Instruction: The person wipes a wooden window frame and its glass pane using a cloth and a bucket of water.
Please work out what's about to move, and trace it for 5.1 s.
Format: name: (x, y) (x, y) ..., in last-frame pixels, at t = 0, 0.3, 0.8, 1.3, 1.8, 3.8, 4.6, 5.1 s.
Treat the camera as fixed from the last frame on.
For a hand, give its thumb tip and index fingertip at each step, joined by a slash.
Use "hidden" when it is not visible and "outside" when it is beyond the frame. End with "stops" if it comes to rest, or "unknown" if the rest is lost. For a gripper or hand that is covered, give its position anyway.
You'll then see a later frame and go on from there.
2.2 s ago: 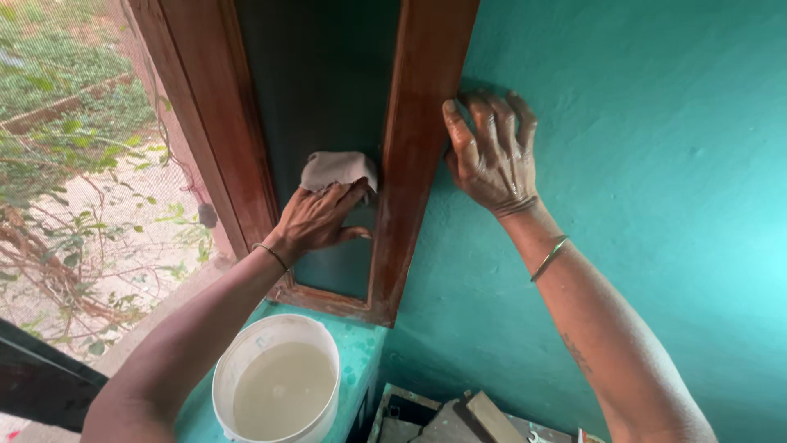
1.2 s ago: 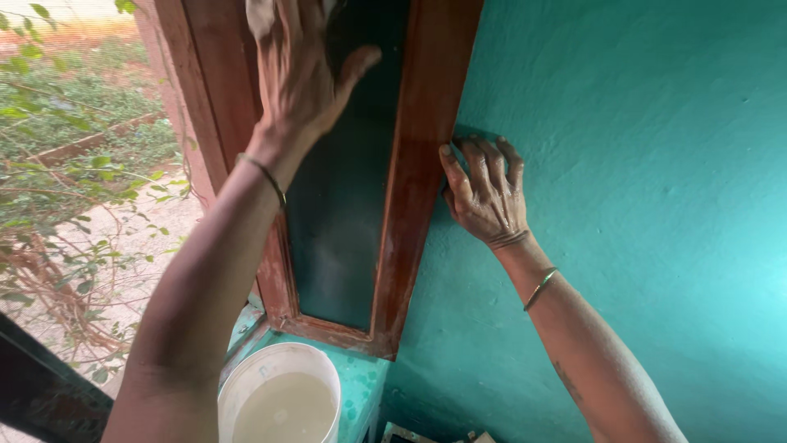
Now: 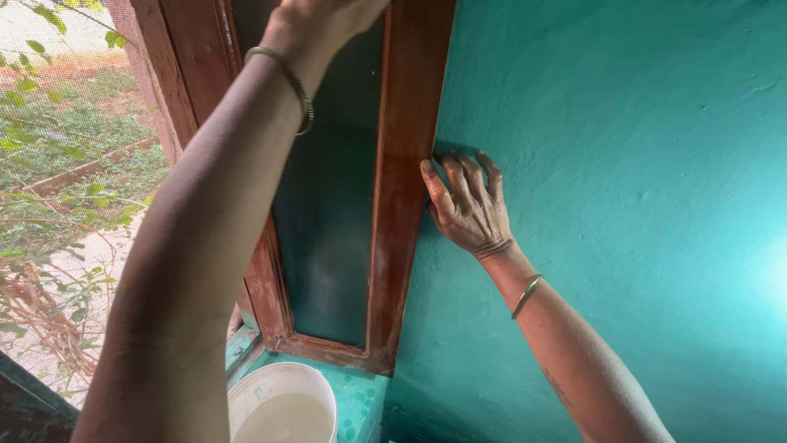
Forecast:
grey wiping cloth: (415, 47) (458, 47) (404, 131) hidden hidden (259, 298) (249, 241) (270, 321)
right hand: (440, 190)/(425, 161) (442, 189)/(435, 164) (452, 187)/(442, 167) (448, 181)/(446, 162) (440, 179)/(441, 160) (485, 192)/(487, 168) (485, 187)/(487, 168) unknown

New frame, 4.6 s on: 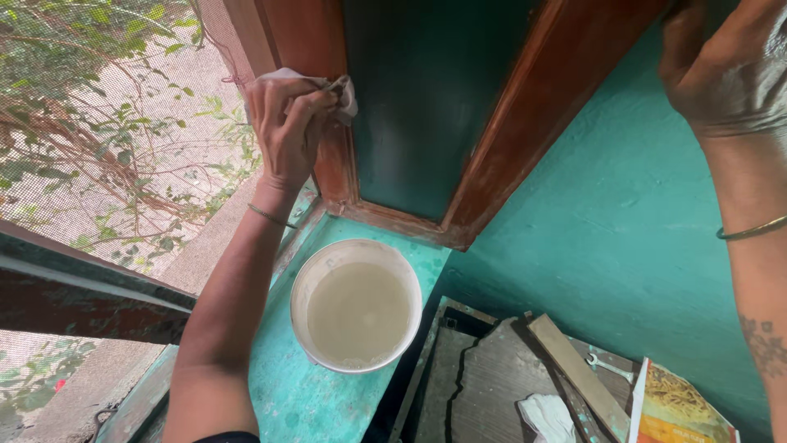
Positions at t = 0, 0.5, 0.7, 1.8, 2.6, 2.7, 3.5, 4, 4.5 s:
grey wiping cloth: (314, 94) (327, 195) (322, 200) (341, 212) (326, 178) (339, 175) (488, 333) (493, 314) (525, 288)
left hand: (327, 111)/(326, 104) (323, 207)/(331, 200) (322, 214)/(329, 208) (333, 224)/(337, 209) (309, 185)/(316, 163) (327, 189)/(333, 165) (469, 339)/(473, 318) (462, 385)/(449, 337) (389, 367)/(372, 353)

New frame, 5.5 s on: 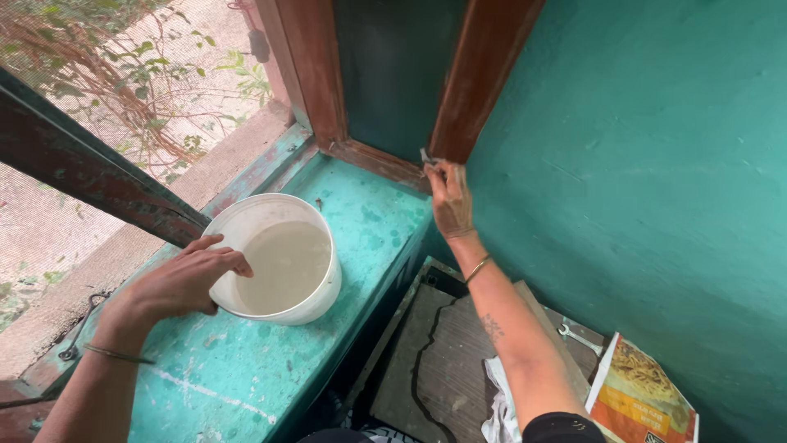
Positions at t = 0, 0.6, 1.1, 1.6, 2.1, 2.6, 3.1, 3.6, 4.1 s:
grey wiping cloth: (429, 162) (377, 146) (344, 141) (332, 150) (344, 153) (307, 123) (358, 143) (338, 145) (425, 187)
left hand: (216, 312)/(252, 271) (248, 222)/(237, 193) (232, 221)/(234, 201) (236, 220)/(233, 199) (241, 218)/(234, 201) (247, 220)/(233, 199) stops
right hand: (435, 178)/(429, 165) (385, 164)/(376, 145) (360, 161)/(352, 138) (354, 179)/(343, 158) (369, 183)/(360, 162) (338, 156)/(320, 134) (371, 162)/(363, 157) (346, 167)/(350, 166) (428, 201)/(426, 191)

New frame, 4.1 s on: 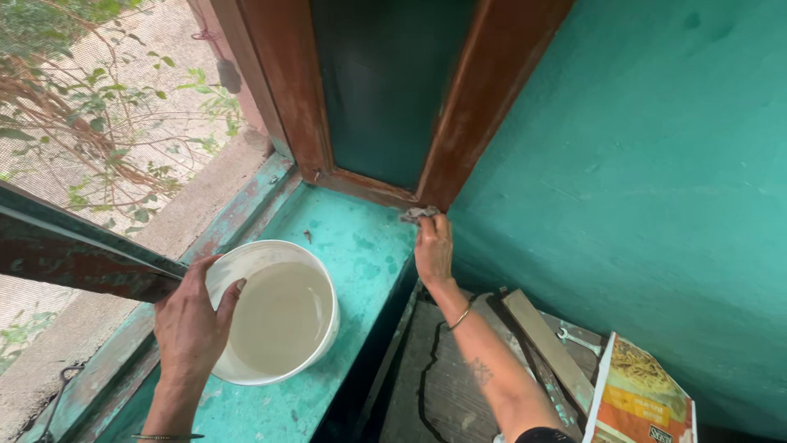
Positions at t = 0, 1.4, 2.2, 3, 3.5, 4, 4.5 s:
grey wiping cloth: (418, 215) (370, 207) (470, 143) (443, 212) (449, 209) (572, 12) outside
right hand: (423, 229)/(420, 220) (371, 201)/(381, 191) (460, 134)/(475, 137) (444, 222)/(447, 210) (451, 204)/(450, 201) (564, 29)/outside outside

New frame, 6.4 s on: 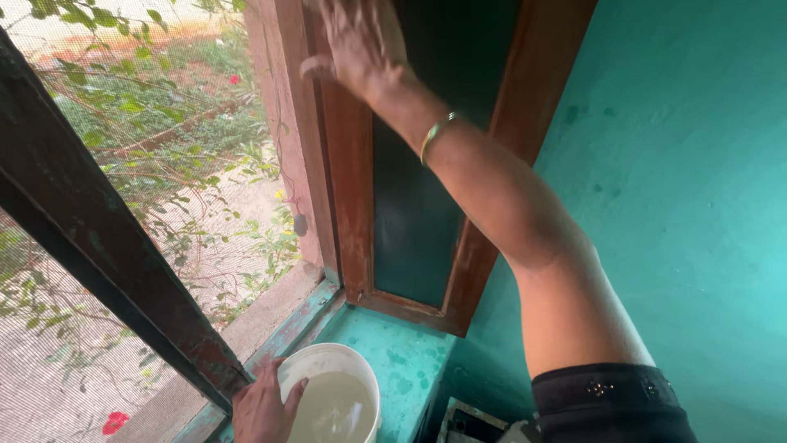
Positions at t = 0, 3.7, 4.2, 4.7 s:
white plastic bucket: (327, 397) (319, 414) (314, 414) (319, 399)
left hand: (304, 381)/(279, 357) (301, 381)/(273, 360) (296, 381)/(269, 361) (283, 363)/(274, 351)

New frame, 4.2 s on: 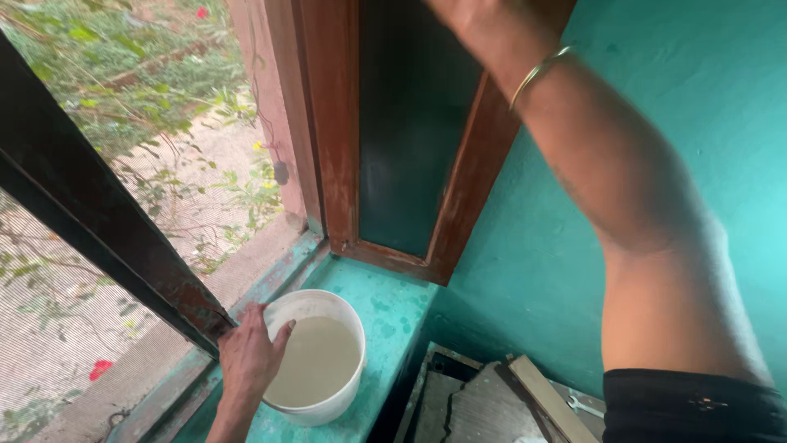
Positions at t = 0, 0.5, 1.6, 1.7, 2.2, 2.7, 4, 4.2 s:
grey wiping cloth: hidden hidden (308, 326) (319, 328) (347, 371) (343, 378) (303, 321) (303, 329)
white plastic bucket: (310, 354) (315, 340) (312, 333) (311, 333) (313, 335) (311, 338) stops
left hand: (292, 324)/(264, 306) (278, 307)/(269, 297) (262, 294)/(266, 299) (261, 294)/(265, 298) (266, 293)/(268, 298) stops

